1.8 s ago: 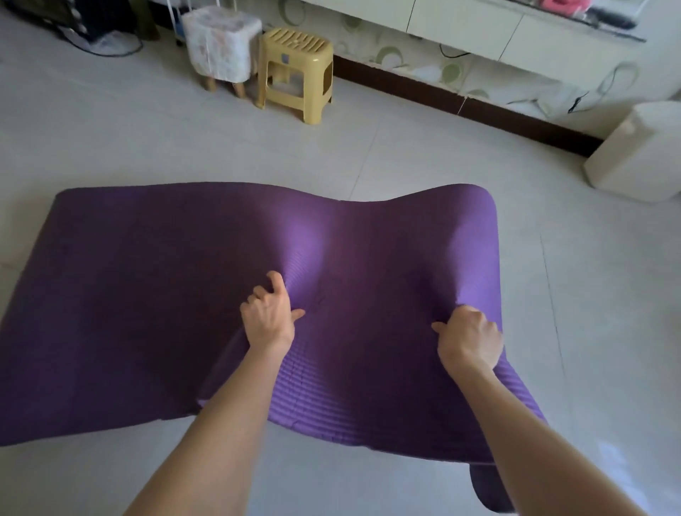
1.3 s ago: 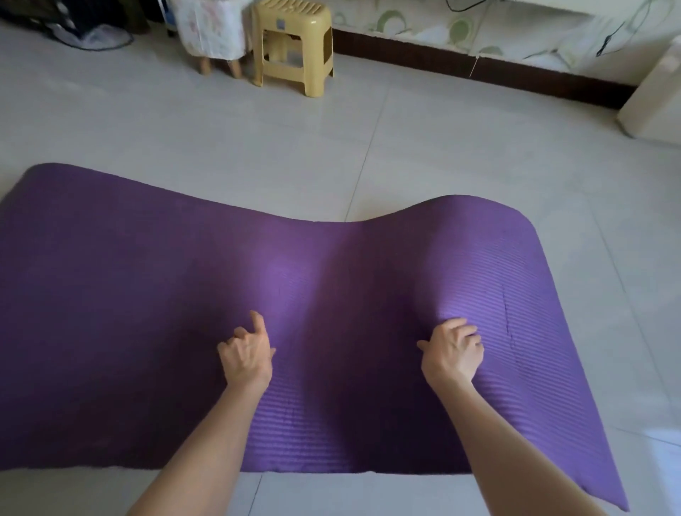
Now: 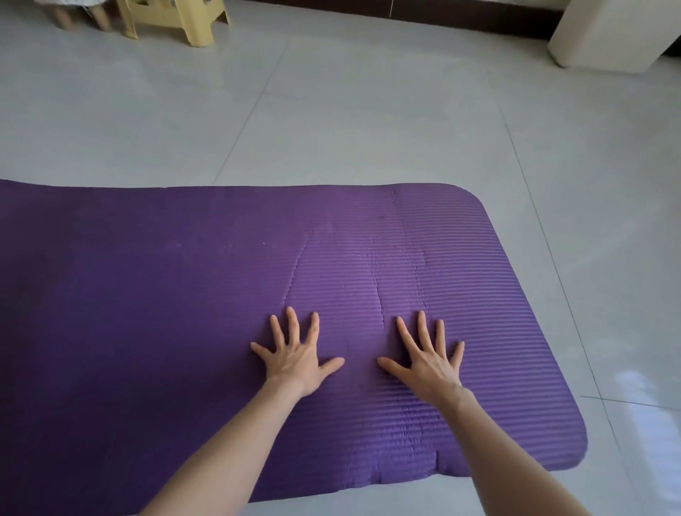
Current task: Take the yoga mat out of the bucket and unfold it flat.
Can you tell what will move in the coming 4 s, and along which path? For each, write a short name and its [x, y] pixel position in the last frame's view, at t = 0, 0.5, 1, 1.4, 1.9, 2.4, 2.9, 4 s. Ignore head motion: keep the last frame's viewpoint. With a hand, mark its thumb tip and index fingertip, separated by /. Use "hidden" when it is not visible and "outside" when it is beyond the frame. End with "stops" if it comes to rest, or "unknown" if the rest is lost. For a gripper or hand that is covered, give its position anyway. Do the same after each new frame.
purple yoga mat: [181, 340] [252, 364] [249, 368] [243, 377] [175, 359] [143, 328] [91, 305] outside
left hand: [343, 355]/[312, 310] [439, 405]/[405, 348] [397, 376]/[359, 330] [386, 374]/[355, 329] [133, 329]/[112, 295] [40, 327]/[16, 298] outside outside
right hand: [378, 356]/[398, 314] [479, 413]/[503, 367] [431, 383]/[454, 340] [418, 381]/[446, 339] [185, 325]/[211, 280] [55, 294]/[73, 264] [43, 298]/[49, 265] outside

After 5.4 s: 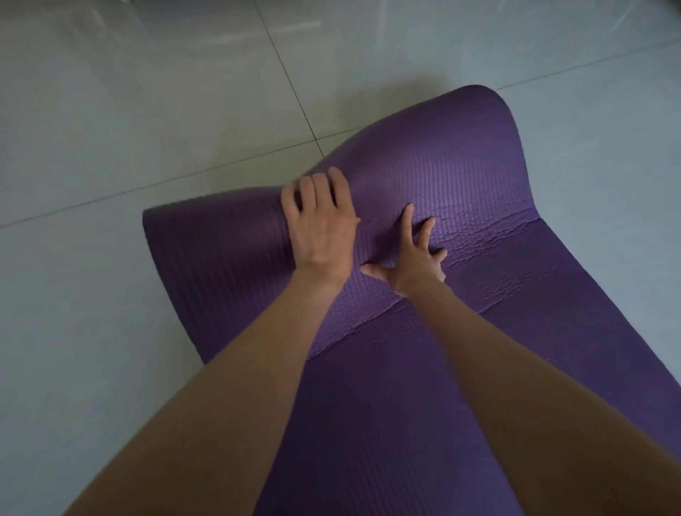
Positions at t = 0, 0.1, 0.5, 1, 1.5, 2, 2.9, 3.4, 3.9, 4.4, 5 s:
purple yoga mat: [447, 436] [450, 437] [438, 426] [427, 411] [440, 431] [456, 453] stops
left hand: [351, 220]/[322, 175] [364, 240]/[355, 208] [340, 238]/[310, 187] [349, 248]/[322, 213] [364, 239]/[325, 201] [363, 242]/[326, 207] [367, 242]/[335, 206] [446, 410]/[440, 345] outside outside outside
right hand: [362, 266]/[412, 203] [368, 272]/[413, 208] [358, 281]/[396, 223] [357, 268]/[396, 213] [357, 266]/[399, 208] [362, 264]/[428, 236] [366, 262]/[433, 239] [465, 467]/[550, 444] outside outside outside

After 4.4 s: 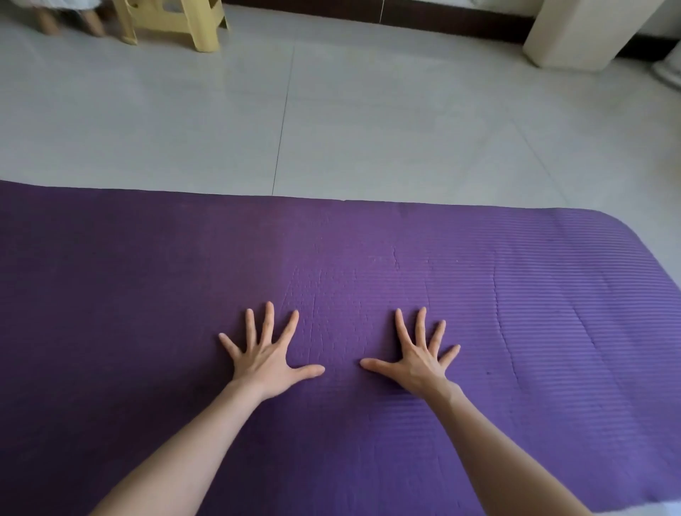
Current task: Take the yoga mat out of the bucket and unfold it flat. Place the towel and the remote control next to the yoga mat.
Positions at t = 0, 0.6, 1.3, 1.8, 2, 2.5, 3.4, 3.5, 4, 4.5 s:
left hand: [324, 365]/[294, 308] [390, 384]/[356, 321] [553, 341]/[454, 259] unknown
right hand: [359, 361]/[395, 309] [429, 378]/[456, 325] [593, 344]/[587, 275] unknown

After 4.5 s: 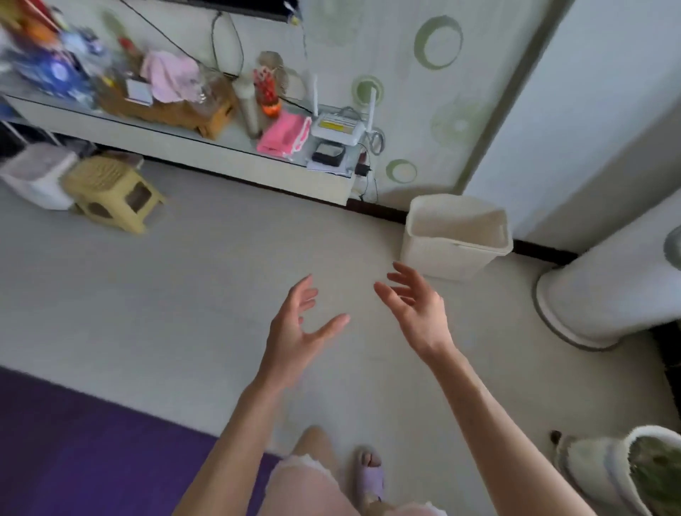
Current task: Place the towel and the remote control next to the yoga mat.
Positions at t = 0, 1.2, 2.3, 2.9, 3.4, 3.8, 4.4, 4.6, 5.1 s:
folded pink towel: [284, 135] [284, 135] [279, 133] [273, 249] [246, 369] [270, 405] [281, 416] [284, 406] [284, 406]
left hand: [348, 317]/[317, 275] [258, 103]/[250, 92] [272, 129]/[271, 129] [269, 243]/[275, 237] [246, 362]/[255, 354] [268, 398]/[276, 392] [279, 409]/[288, 402] [276, 401]/[289, 391] [260, 315]/[270, 309]
right hand: [374, 283]/[388, 262] [272, 106]/[283, 110] [287, 129]/[286, 137] [281, 255]/[277, 259] [250, 381]/[250, 382] [273, 416]/[273, 417] [284, 427]/[285, 430] [277, 422]/[279, 443] [259, 333]/[269, 345]

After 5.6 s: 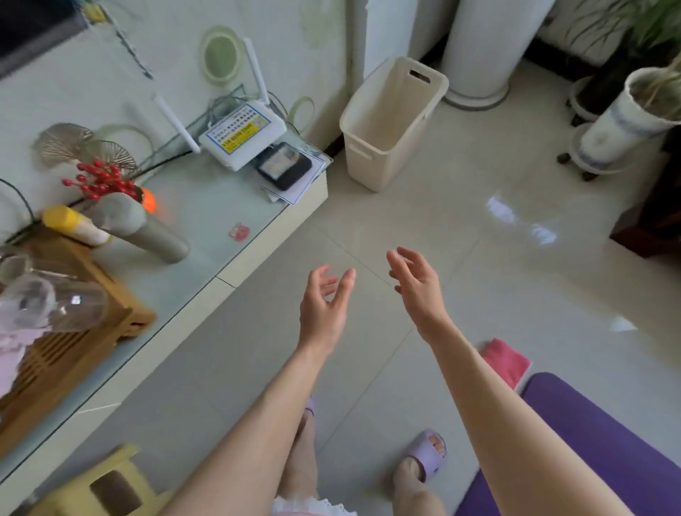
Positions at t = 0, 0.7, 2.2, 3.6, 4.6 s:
gray bottle with round lid: [138, 227] [138, 227] [462, 270] [490, 342] [484, 344]
left hand: [349, 272]/[331, 265] [120, 235]/[116, 245] [465, 259]/[455, 259] [495, 334]/[494, 335] [493, 336]/[489, 334]
right hand: [388, 254]/[393, 249] [142, 208]/[162, 206] [486, 259]/[473, 254] [504, 340]/[500, 335] [499, 343]/[497, 340]

